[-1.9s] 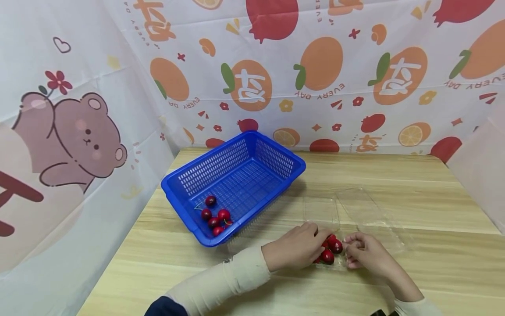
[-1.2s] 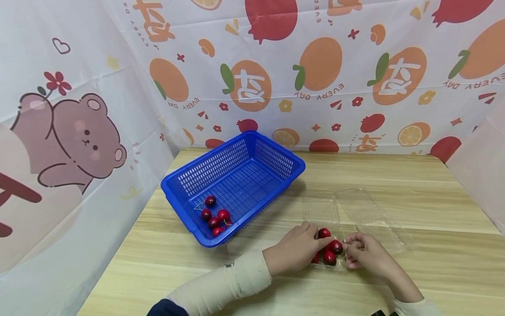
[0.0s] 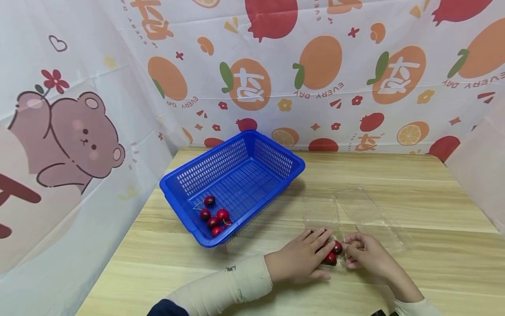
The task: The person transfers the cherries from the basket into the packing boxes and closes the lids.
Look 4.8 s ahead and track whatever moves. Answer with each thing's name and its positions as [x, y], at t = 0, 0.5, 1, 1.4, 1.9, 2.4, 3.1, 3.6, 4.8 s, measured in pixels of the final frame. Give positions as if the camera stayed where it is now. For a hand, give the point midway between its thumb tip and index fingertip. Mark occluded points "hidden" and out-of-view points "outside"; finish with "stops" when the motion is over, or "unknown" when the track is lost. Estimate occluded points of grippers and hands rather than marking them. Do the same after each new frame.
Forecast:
bunch of red cherries: [333, 252] [321, 242] stops
left hand: [321, 261] [309, 258] [291, 284] stops
right hand: [332, 247] [341, 222] [329, 200] [321, 198] [324, 200] [326, 187] [328, 206] [324, 234] [321, 243]

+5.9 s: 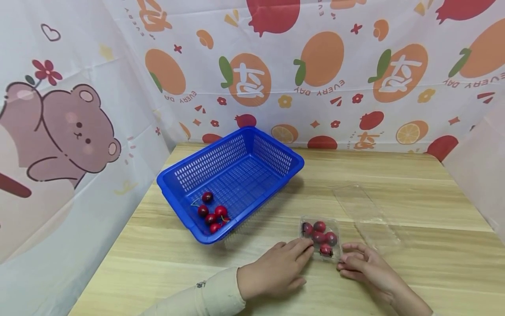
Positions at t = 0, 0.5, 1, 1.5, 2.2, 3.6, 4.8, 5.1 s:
left hand: [297, 267] [297, 267] [298, 268] [298, 267] [283, 242] [290, 259] [282, 271] [293, 269]
right hand: [329, 254] [328, 256] [329, 257] [328, 257] [334, 252] [309, 256] [335, 231] [376, 213]

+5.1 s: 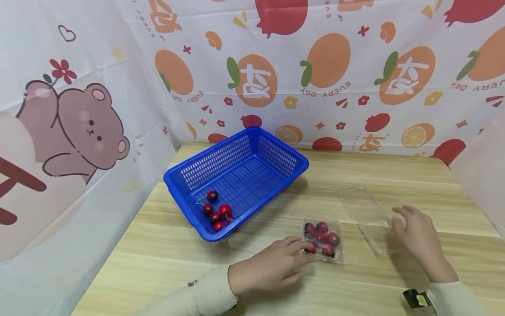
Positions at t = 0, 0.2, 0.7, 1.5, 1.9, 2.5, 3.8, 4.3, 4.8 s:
clear plastic clamshell box: [324, 240] [323, 240] [323, 240] [309, 232] stops
clear plastic clamshell box: [371, 221] [371, 221] [364, 231] [353, 235] stops
left hand: [297, 268] [301, 267] [303, 272] [295, 263] [296, 262] [257, 219] [223, 213] [222, 210] [219, 214]
right hand: [381, 215] [389, 223] [377, 242] [367, 254] [364, 255] [363, 253] stops

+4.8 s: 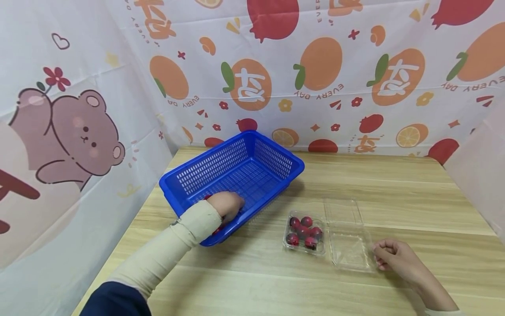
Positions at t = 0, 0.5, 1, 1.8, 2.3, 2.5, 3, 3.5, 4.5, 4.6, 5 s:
left hand: [215, 217] [226, 203] [231, 209] [229, 212] unknown

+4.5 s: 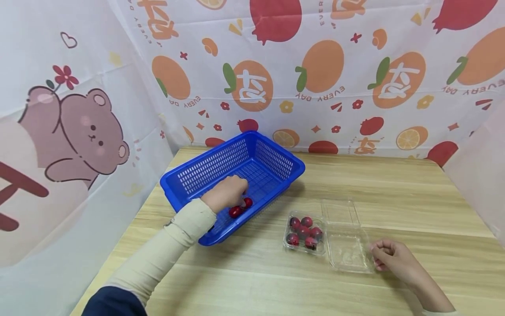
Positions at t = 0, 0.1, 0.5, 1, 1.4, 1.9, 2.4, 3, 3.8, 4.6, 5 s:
pair of red cherries: [241, 207] [242, 207] [242, 207] [240, 211] [240, 210] [243, 209] [245, 206] [244, 203] [241, 203] [287, 221] [303, 232]
left hand: [232, 202] [233, 201] [237, 205] [236, 210] [235, 210] [235, 205] [230, 197] [235, 192] [240, 187] [281, 212] [296, 233]

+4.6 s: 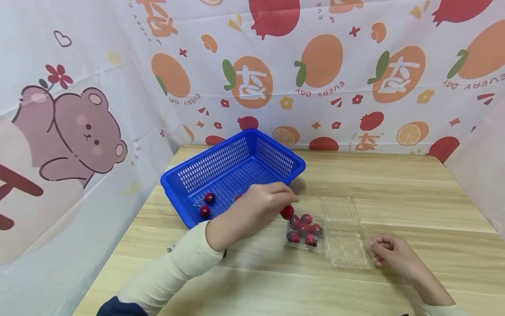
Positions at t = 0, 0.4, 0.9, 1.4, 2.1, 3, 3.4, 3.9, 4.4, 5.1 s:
clear plastic clamshell box: [345, 231] [344, 231] [345, 228] [344, 223] [342, 224] [342, 220] [342, 229] [341, 228] [342, 226] [343, 232]
pair of red cherries: [287, 211] [304, 222] [336, 241] [351, 253] [360, 256] [355, 245] [354, 248] stops
left hand: [281, 201] [297, 223] [327, 237] [347, 242] [352, 244] [342, 250] [342, 261] [342, 258] [344, 262] [290, 257]

